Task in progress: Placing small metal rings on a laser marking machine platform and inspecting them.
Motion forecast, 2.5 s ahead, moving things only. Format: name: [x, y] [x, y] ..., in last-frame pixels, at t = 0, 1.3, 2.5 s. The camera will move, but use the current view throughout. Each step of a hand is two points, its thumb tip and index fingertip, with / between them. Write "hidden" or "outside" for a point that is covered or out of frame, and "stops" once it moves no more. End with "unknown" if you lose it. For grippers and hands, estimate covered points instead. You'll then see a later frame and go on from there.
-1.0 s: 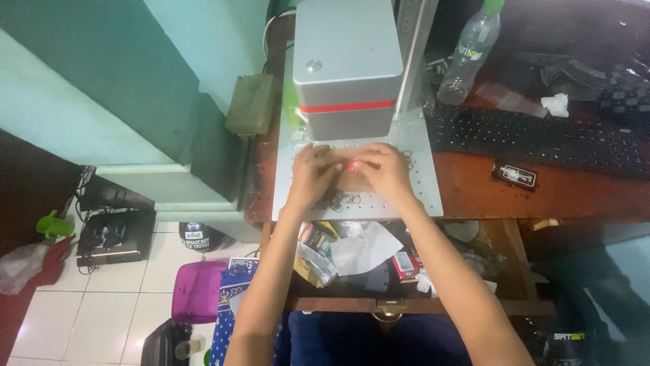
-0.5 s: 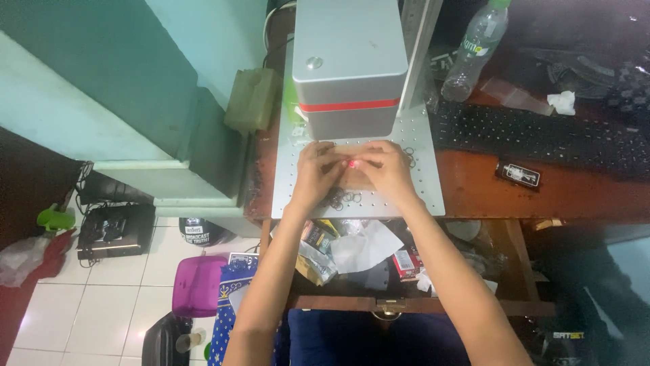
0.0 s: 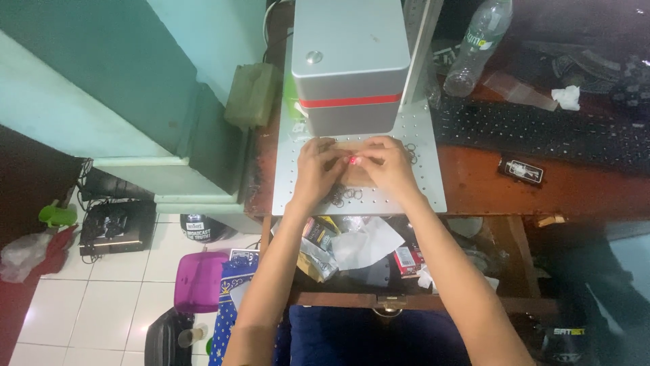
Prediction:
right hand: [357, 159]/[357, 156] [359, 159]/[358, 156] [370, 194]/[368, 189]

